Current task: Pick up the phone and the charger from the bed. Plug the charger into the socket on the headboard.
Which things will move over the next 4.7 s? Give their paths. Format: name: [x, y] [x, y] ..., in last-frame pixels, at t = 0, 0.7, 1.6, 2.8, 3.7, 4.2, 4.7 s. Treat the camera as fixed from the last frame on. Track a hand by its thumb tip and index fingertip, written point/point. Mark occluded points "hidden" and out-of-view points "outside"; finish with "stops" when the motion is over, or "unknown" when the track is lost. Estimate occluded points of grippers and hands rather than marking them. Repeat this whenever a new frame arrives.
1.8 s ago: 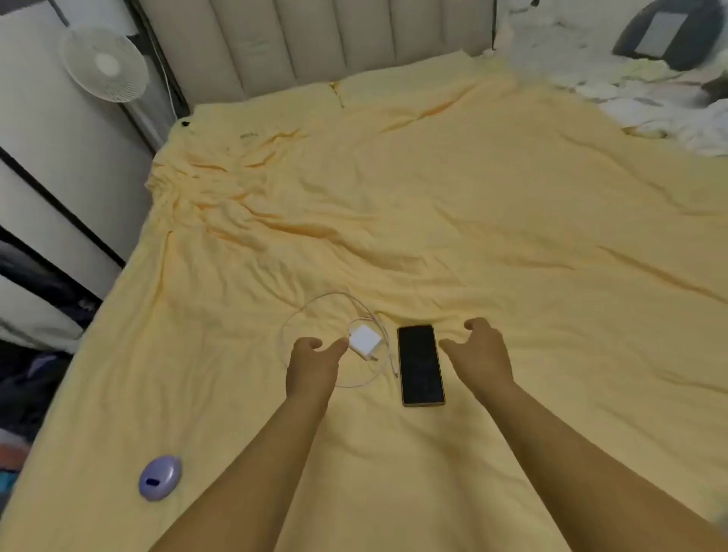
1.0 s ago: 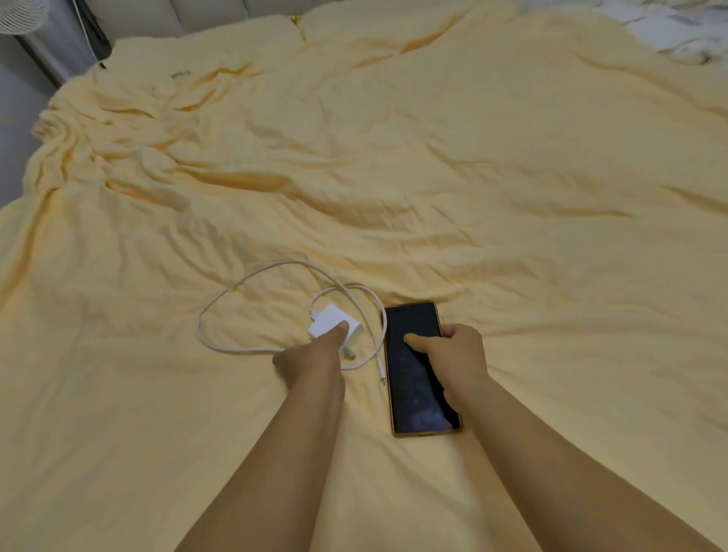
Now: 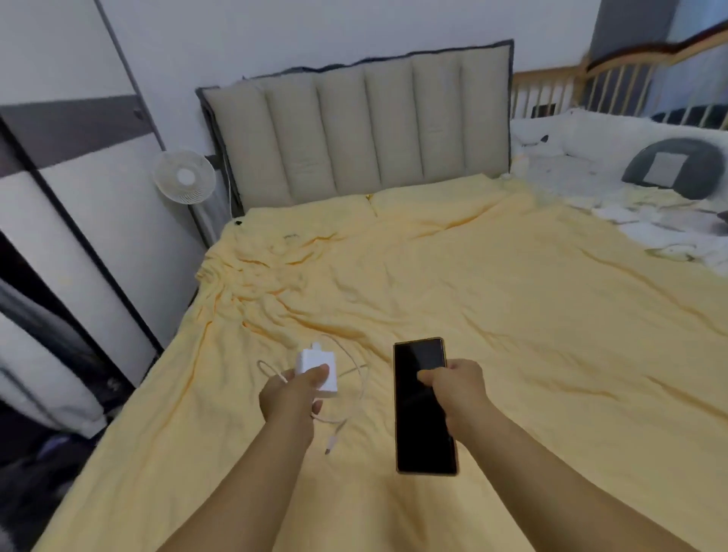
black smartphone with orange case: [424, 406] hidden hidden outside [52, 125] [123, 111] [196, 115]
white charger plug: [317, 371] hidden hidden outside [50, 136] [104, 113] [172, 111]
white charging cable: [341, 407] hidden outside outside [72, 187] [118, 155] [176, 140]
right hand: [421, 379]/[423, 377] outside outside outside [106, 124]/[112, 121] [155, 112]/[160, 109] [215, 115]/[220, 113]

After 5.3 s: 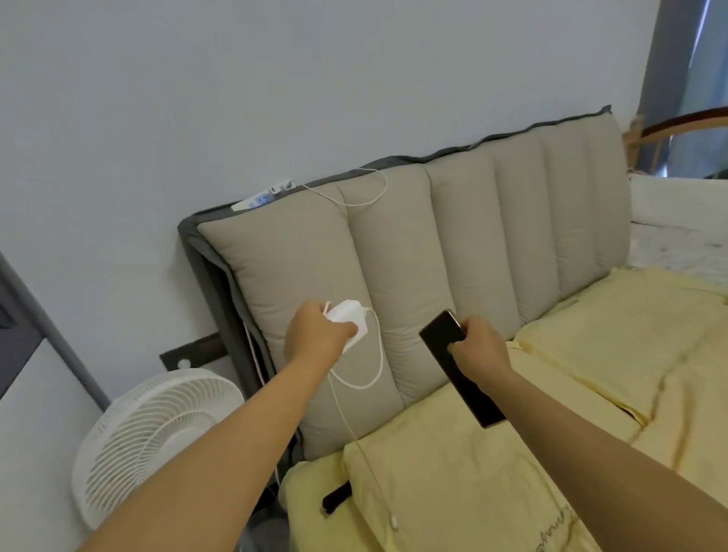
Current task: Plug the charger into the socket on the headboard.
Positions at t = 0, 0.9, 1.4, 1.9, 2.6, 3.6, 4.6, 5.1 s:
black smartphone with orange case: [464, 369] [445, 459] [436, 452] hidden hidden hidden hidden hidden
white charger plug: [347, 323] [396, 417] [387, 376] [387, 266] [419, 230] [468, 197] [275, 183] [275, 185]
white charging cable: [347, 386] [339, 402] [383, 414] [379, 335] [383, 320] [423, 324] [258, 269] [264, 273]
left hand: [356, 325]/[334, 315] [401, 421]/[390, 411] [393, 382]/[383, 371] [392, 280]/[387, 263] [352, 256]/[350, 257] [336, 252]/[343, 249] [233, 193]/[227, 191] [256, 207]/[237, 207]
right hand: [456, 343]/[457, 336] [448, 440]/[452, 437] [412, 384]/[422, 365] [393, 279]/[393, 263] [426, 247]/[430, 229] [475, 212]/[480, 191] [274, 190]/[286, 181] [275, 190]/[285, 182]

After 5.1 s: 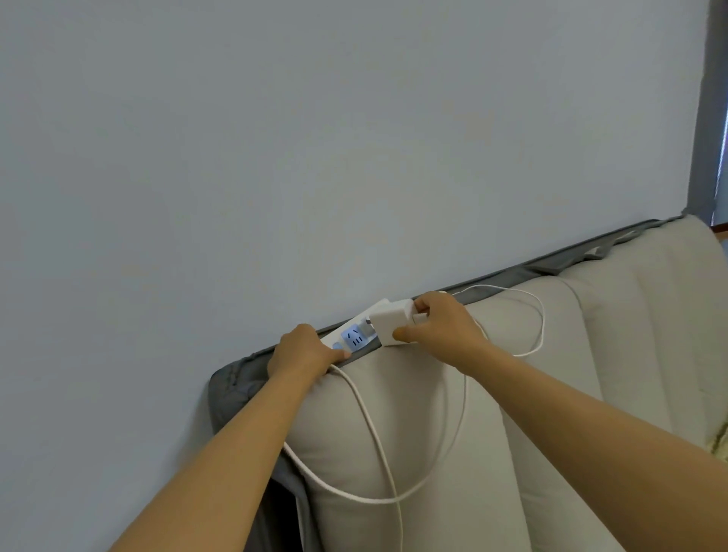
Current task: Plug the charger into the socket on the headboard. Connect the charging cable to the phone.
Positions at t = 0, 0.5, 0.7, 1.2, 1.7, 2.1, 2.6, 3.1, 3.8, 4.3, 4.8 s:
white charger plug: [392, 322] [393, 322] [391, 319] [360, 304] [349, 307] [344, 309] [340, 309] [341, 309] [349, 321] stops
white charging cable: [375, 501] [370, 490] [370, 487] [351, 477] [346, 477] [346, 477] [345, 476] [345, 477] [367, 494] outside outside
white power strip with blue sockets: [357, 332] [358, 330] [356, 323] [333, 295] [337, 299] [333, 302] [334, 302] [331, 302] [341, 305] [334, 298] [334, 298]
left hand: [345, 351]/[317, 352] [341, 355]/[313, 350] [338, 337]/[318, 341] [312, 307]/[301, 310] [314, 310]/[306, 310] [310, 309]/[302, 307] [309, 309]/[300, 309] [311, 310]/[300, 306] [345, 284]/[325, 277] [476, 341]/[481, 397] [689, 540]/outside
right hand: [396, 332]/[408, 316] [395, 331]/[407, 317] [395, 329]/[407, 312] [361, 312]/[375, 285] [353, 315]/[365, 289] [346, 318]/[356, 300] [341, 317]/[352, 298] [340, 318]/[355, 292] [339, 316]/[355, 312] [469, 358]/[456, 351] outside

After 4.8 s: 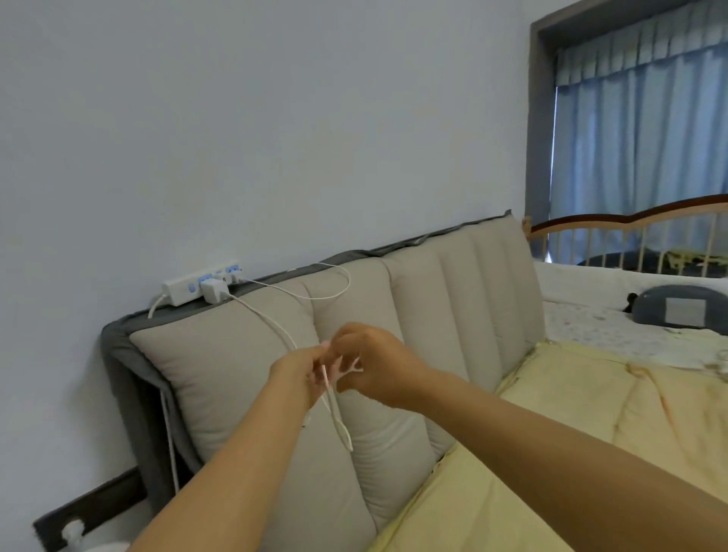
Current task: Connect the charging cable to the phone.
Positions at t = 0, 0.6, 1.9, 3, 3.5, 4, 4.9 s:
black smartphone with orange case: hidden outside outside outside [434, 448] [386, 299] [342, 298]
white charging cable: [336, 415] [348, 392] [364, 501] [365, 540] [370, 438] [370, 415] [344, 418]
left hand: [330, 357]/[333, 357] [419, 404]/[416, 380] [449, 551]/outside outside [430, 450]/[413, 429] [383, 294]/[354, 274] [345, 295]/[312, 279]
right hand: [336, 381]/[320, 363] [383, 355]/[395, 333] [472, 489]/[475, 495] outside [463, 466]/[465, 469] [421, 340]/[424, 346] [375, 337]/[378, 345]

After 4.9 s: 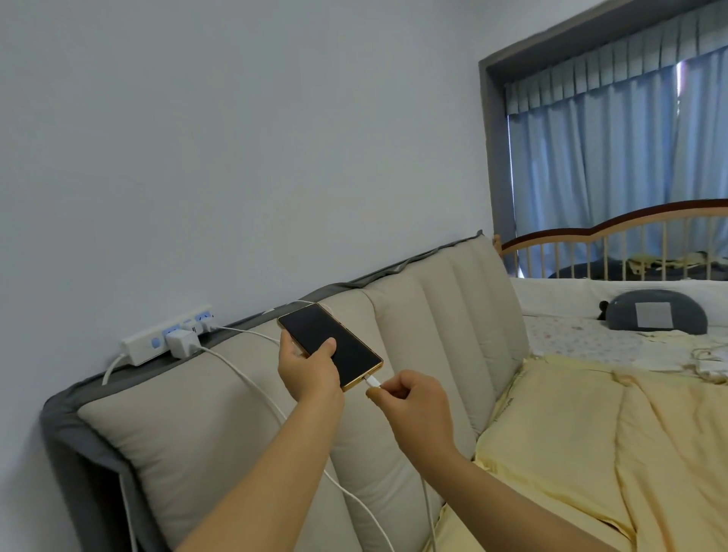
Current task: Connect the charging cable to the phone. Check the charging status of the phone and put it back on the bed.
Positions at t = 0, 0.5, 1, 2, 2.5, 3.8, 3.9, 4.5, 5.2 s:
black smartphone with orange case: [331, 345] [326, 351] [321, 354] [315, 360] [318, 354] [319, 347] [319, 348] [317, 357] [381, 448]
white charging cable: [344, 489] [340, 494] [341, 495] [337, 497] [337, 494] [336, 498] [336, 499] [327, 494] [327, 513]
left hand: [332, 339]/[294, 324] [327, 345]/[285, 331] [324, 349]/[278, 338] [316, 355]/[274, 346] [319, 349]/[282, 342] [322, 340]/[280, 331] [322, 343]/[281, 333] [320, 349]/[284, 330] [382, 443]/[349, 401]
right hand: [370, 385]/[375, 394] [363, 393]/[368, 401] [364, 391]/[370, 401] [353, 393]/[362, 403] [355, 385]/[362, 395] [353, 376]/[362, 390] [353, 375]/[362, 387] [357, 367]/[368, 361] [405, 427]/[386, 423]

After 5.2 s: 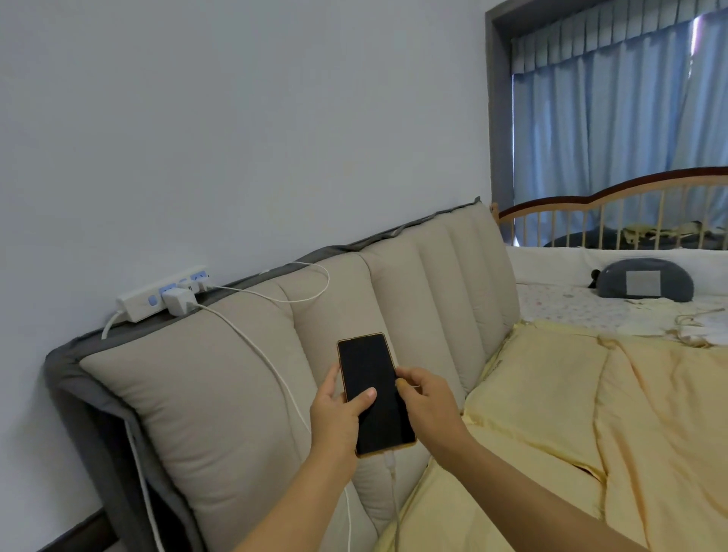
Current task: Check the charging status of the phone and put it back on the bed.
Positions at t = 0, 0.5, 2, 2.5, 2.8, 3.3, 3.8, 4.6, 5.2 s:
black smartphone with orange case: [375, 394] [421, 449] [435, 478] [432, 475] [435, 475] [433, 474] [431, 469] [431, 469] [438, 472]
left hand: [377, 390]/[345, 353] [420, 446]/[386, 406] [403, 453]/[405, 433] [398, 450]/[404, 430] [402, 449]/[406, 429] [405, 447]/[410, 432] [404, 448]/[404, 426] [402, 443]/[407, 423] [428, 454]/[415, 427]
right hand: [398, 375]/[380, 371] [451, 443]/[429, 434] [463, 469]/[446, 461] [460, 465]/[441, 457] [462, 464]/[445, 458] [454, 471]/[441, 457] [451, 466]/[441, 453] [454, 465]/[441, 450] [452, 466]/[448, 452]

